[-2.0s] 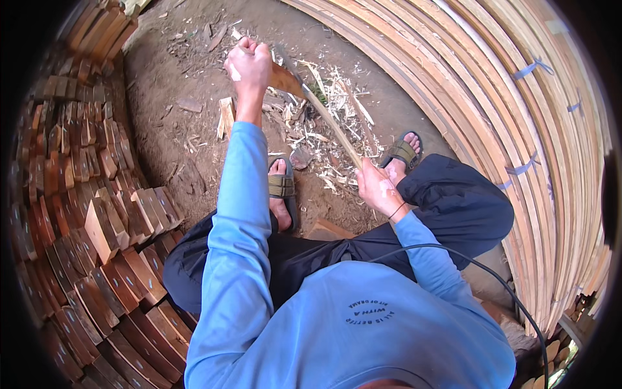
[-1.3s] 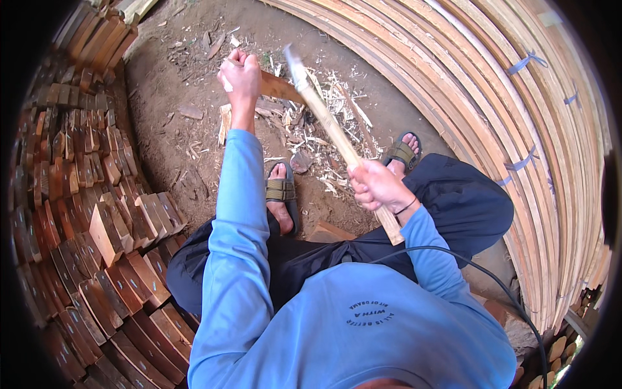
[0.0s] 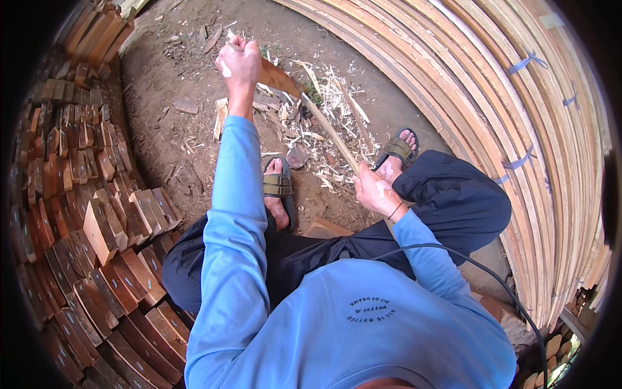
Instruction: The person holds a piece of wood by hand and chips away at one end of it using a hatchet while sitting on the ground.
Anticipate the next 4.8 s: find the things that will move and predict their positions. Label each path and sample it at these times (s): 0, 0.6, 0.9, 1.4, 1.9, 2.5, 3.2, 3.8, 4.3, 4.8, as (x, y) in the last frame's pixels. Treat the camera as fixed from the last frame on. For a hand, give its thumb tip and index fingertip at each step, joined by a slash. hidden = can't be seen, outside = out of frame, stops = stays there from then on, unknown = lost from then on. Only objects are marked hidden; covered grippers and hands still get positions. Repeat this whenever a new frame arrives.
long-handled hatchet blade: (333, 134) (334, 135) (336, 123) (331, 137) (332, 133) (346, 101) (329, 123) (341, 111) (344, 106) (332, 139)
left hand: (248, 44)/(242, 56) (252, 48)/(247, 57) (255, 43)/(251, 49) (250, 44)/(245, 52) (249, 45)/(244, 53) (251, 45)/(244, 57) (258, 38)/(253, 45) (251, 44)/(246, 52) stops
right hand: (356, 174)/(361, 169) (351, 174)/(354, 174) (354, 163)/(352, 177) (348, 165)/(346, 177) (345, 158)/(347, 169) (355, 145)/(355, 160) (348, 159)/(352, 163) (352, 142)/(353, 159) (356, 143)/(354, 161) (346, 157)/(341, 174)

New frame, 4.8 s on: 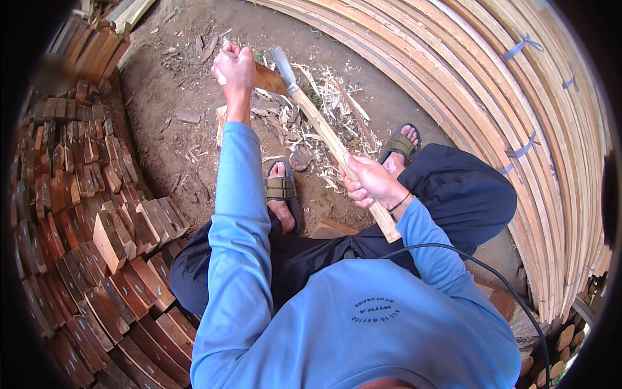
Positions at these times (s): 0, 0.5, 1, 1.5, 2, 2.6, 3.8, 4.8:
long-handled hatchet blade: (331, 139) (327, 128) (329, 120) (340, 103) (347, 103) (327, 114) (320, 123) (351, 81)
right hand: (347, 156)/(343, 174) (347, 162)/(353, 164) (348, 150)/(349, 162) (350, 149)/(353, 156) (354, 140)/(355, 157) (345, 160)/(350, 164) (348, 165)/(355, 166) (362, 136)/(364, 143)

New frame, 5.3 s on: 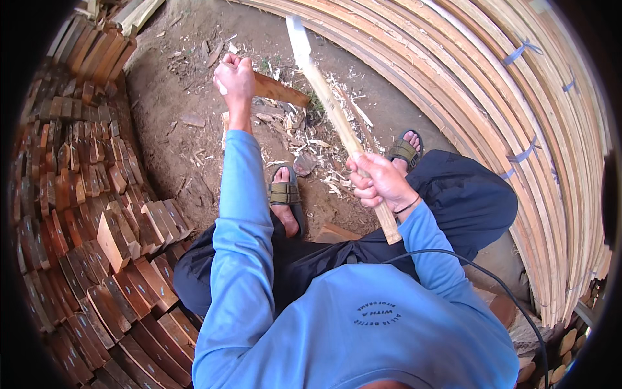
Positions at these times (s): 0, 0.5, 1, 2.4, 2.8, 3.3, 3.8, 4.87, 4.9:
long-handled hatchet blade: (341, 124) (330, 144) (334, 133) (335, 87) (327, 128) (333, 106) (331, 105) (325, 126) (326, 128)
right hand: (355, 157)/(356, 170) (345, 163)/(349, 172) (355, 167)/(360, 171) (350, 152)/(355, 154) (350, 168)/(359, 172) (356, 159)/(362, 163) (349, 156)/(354, 162) (349, 161)/(356, 164) (348, 165)/(356, 169)

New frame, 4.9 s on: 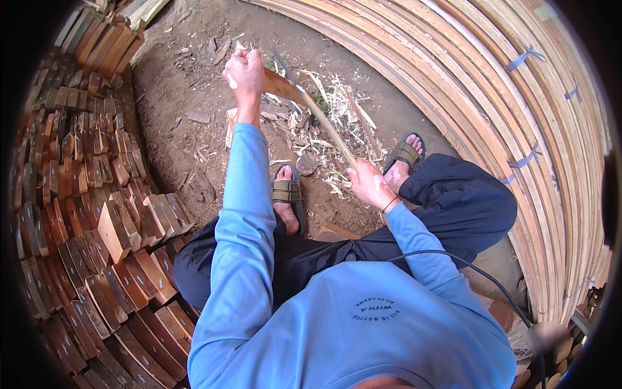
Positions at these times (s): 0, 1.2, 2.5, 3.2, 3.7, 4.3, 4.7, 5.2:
long-handled hatchet blade: (329, 128) (331, 124) (345, 117) (346, 107) (339, 125) (360, 94) (331, 122) (335, 105)
left hand: (252, 53)/(251, 62) (247, 54)/(245, 67) (247, 56)/(245, 69) stops
right hand: (351, 166)/(358, 170) (354, 155)/(360, 167) (357, 147)/(360, 167) (355, 143)/(358, 160) (355, 147)/(355, 167) (361, 136)/(362, 158) (347, 157)/(353, 174) (350, 144)/(359, 159)

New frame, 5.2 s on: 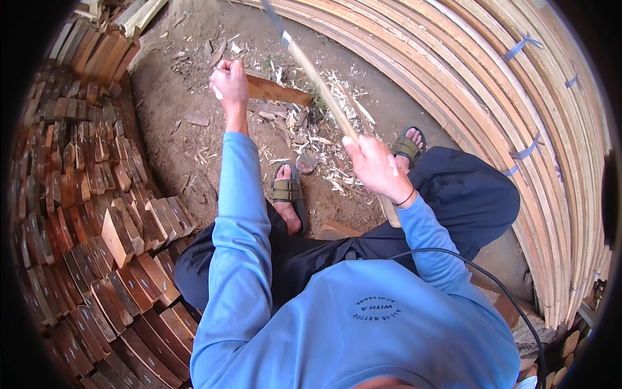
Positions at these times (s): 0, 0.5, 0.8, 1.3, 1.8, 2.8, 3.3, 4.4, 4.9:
long-handled hatchet blade: (330, 101) (337, 101) (330, 117) (328, 103) (326, 113) (329, 131) (320, 126) (335, 112) (289, 48)
brown piece of wood: (266, 89) (267, 88) (269, 88) (267, 89) (270, 88) (270, 84) (268, 87) (267, 89) (297, 80)
left hand: (239, 62)/(238, 73) (240, 60)/(239, 71) (241, 62)/(239, 74) (241, 63)/(238, 75) (241, 62)/(239, 73) (243, 58)/(240, 71) (243, 60)/(240, 73) (238, 56)/(238, 71) (260, 37)/(262, 35)
right hand: (347, 141)/(357, 156) (348, 147)/(356, 163) (347, 153)/(357, 166) (345, 150)/(354, 162) (345, 159)/(353, 168) (347, 159)/(359, 174) (338, 162)/(350, 173) (341, 151)/(345, 162) (290, 97)/(301, 63)

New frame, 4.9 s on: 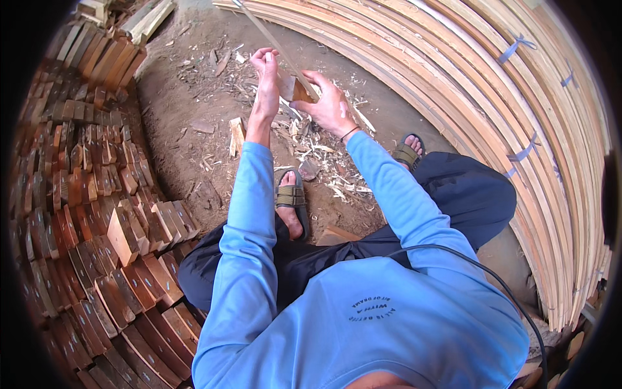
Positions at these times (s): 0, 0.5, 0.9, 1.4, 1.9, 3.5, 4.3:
long-handled hatchet blade: (287, 60) (276, 58) (290, 50) hidden hidden hidden (329, 54)
brown piece of wood: (294, 90) (288, 94) (317, 98) hidden hidden hidden hidden
left hand: (258, 50)/(261, 48) (112, 66)/(150, 3) (300, 77)/(287, 61) (355, 53)/(338, 40) (352, 53)/(336, 40) unknown
right hand: (289, 107)/(299, 75) (285, 111)/(301, 80) (298, 120)/(310, 90) (314, 119)/(331, 89) (325, 110)/(340, 90) (329, 122)/(343, 103) (312, 88)/(325, 76)

